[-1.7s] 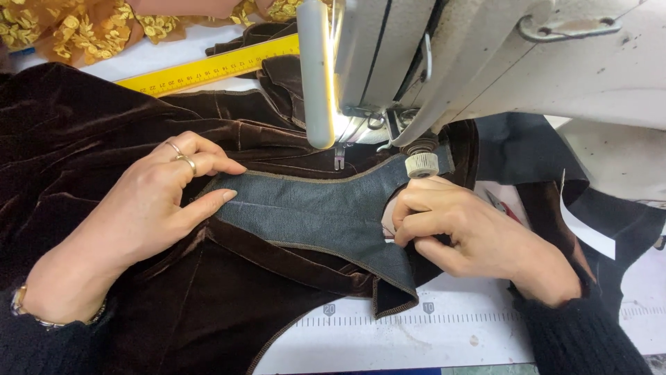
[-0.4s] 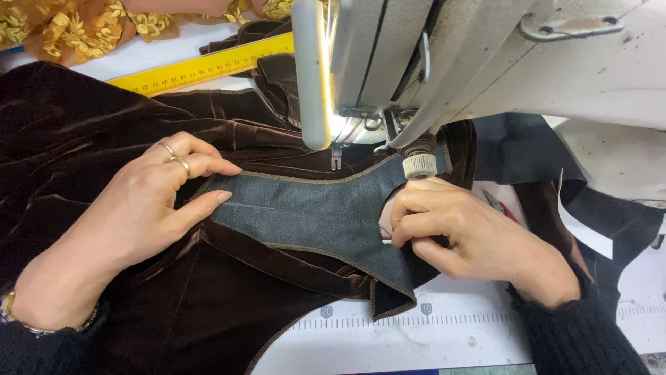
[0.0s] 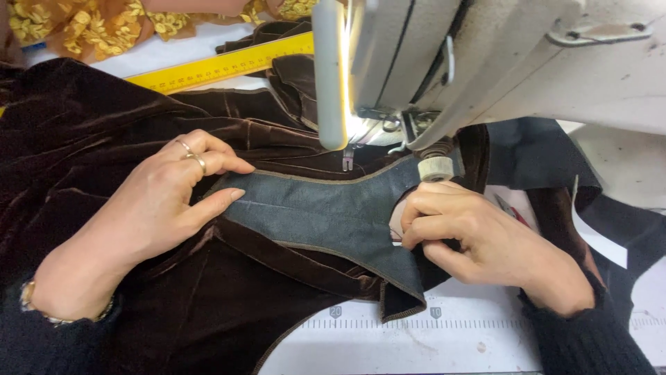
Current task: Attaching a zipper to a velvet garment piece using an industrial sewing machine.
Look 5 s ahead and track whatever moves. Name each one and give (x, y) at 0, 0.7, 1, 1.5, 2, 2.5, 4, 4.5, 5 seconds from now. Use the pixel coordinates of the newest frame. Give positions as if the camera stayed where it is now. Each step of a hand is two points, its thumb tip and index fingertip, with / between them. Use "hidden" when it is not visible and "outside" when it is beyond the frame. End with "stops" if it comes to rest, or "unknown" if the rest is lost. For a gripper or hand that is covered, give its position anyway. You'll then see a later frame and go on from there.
brown velvet garment with grey facing: (245, 224) (238, 226) (241, 225) (242, 223) (245, 222) (245, 222) (275, 223) (274, 217) (278, 210)
long yellow ruler: (208, 69) (208, 69) (208, 69) (208, 69) (208, 69) (208, 69) (208, 69) (208, 69) (38, 118)
left hand: (237, 193)/(251, 171) (238, 194)/(251, 173) (238, 195)/(251, 173) (237, 195)/(250, 172) (238, 194)/(251, 172) (238, 193)/(251, 170) (277, 195)/(271, 145) (325, 180)/(317, 134) (237, 85)/(234, 60)
right hand: (427, 235)/(421, 254) (424, 237)/(417, 256) (421, 235)/(416, 255) (430, 198)/(409, 210) (429, 205)/(402, 206) (433, 199)/(406, 197) (446, 133)/(451, 133) (500, 170)/(466, 148) (415, 180)/(405, 162)

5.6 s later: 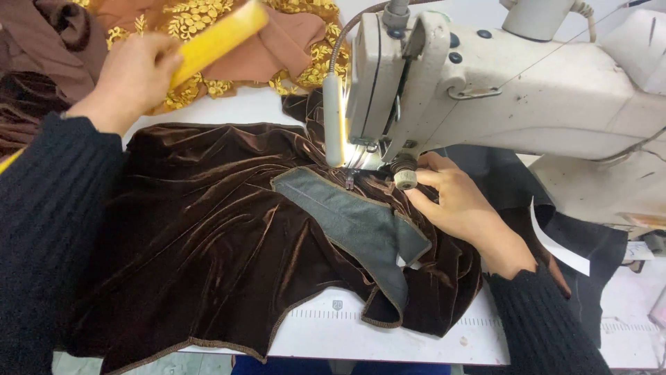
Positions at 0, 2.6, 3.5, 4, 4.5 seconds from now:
brown velvet garment with grey facing: (281, 224) (382, 242) (327, 205) (343, 186) (318, 205)
long yellow ruler: (177, 69) hidden (134, 150) stops
left hand: (175, 57)/(181, 53) (313, 203)/(327, 185) (342, 222)/(345, 176) (349, 199)/(347, 154) (328, 284)/(343, 247)
right hand: (409, 189)/(397, 193) (374, 226)/(364, 210) (371, 231)/(363, 213) (387, 209)/(381, 183) (473, 264)/(473, 282)

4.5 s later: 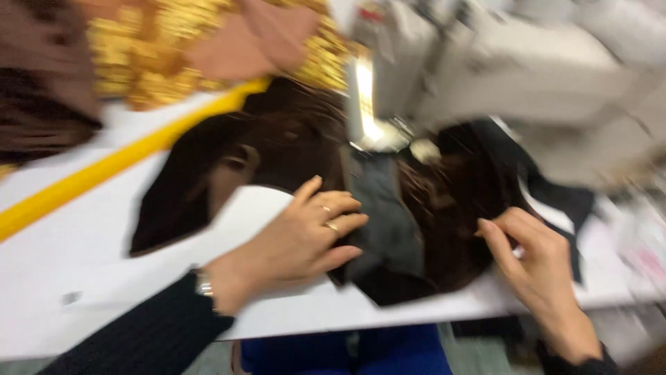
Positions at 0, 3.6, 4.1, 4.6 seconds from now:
right hand: (480, 223)/(480, 239) outside outside unknown

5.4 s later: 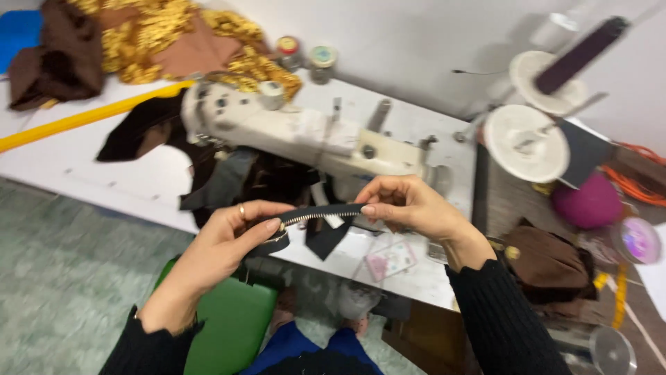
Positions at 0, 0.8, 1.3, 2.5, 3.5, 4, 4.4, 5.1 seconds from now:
brown velvet garment with grey facing: (213, 167) (213, 167) (213, 167) (213, 167) (213, 167) (213, 167) (213, 167) (239, 170)
black zipper with metal teeth: (312, 216) (251, 218) (255, 224) (213, 169) (216, 173) (211, 166) (198, 166) (218, 174)
left hand: (279, 222)/(295, 210) (252, 222)/(262, 195) (221, 238)/(227, 229) (184, 175)/(187, 149) (216, 175)/(222, 165) (208, 162)/(212, 161) (199, 155)/(206, 152) (220, 164)/(224, 164)
right hand: (364, 213)/(360, 207) (264, 234)/(252, 194) (289, 220)/(284, 216) (251, 213)/(254, 206) (236, 209)/(234, 197) (244, 207)/(241, 200) (212, 208)/(207, 204) (226, 179)/(225, 178)

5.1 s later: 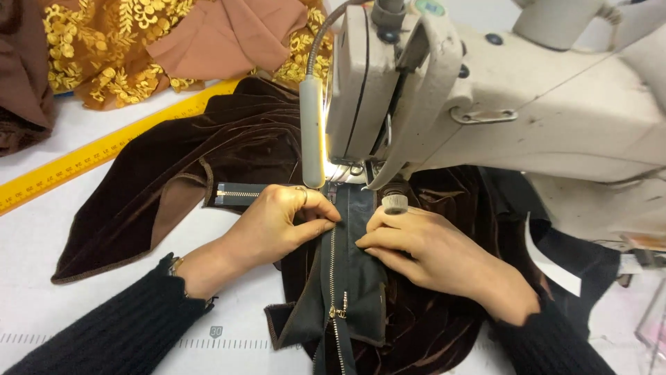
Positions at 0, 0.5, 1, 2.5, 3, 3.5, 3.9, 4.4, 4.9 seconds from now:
brown velvet garment with grey facing: (312, 224) (321, 231) (319, 234) (317, 235) stops
left hand: (330, 224)/(338, 221) (327, 227)/(342, 231) stops
right hand: (369, 254)/(360, 250) (379, 255)/(353, 243) stops

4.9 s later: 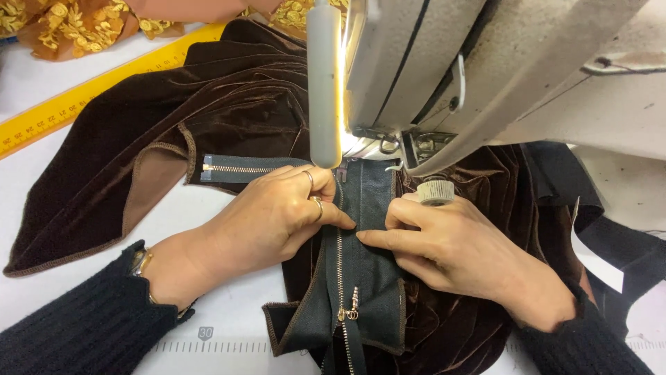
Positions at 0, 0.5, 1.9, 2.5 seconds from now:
right hand: (394, 250)/(361, 233) (394, 247)/(360, 233) (394, 248)/(362, 234) (401, 224)/(368, 209)

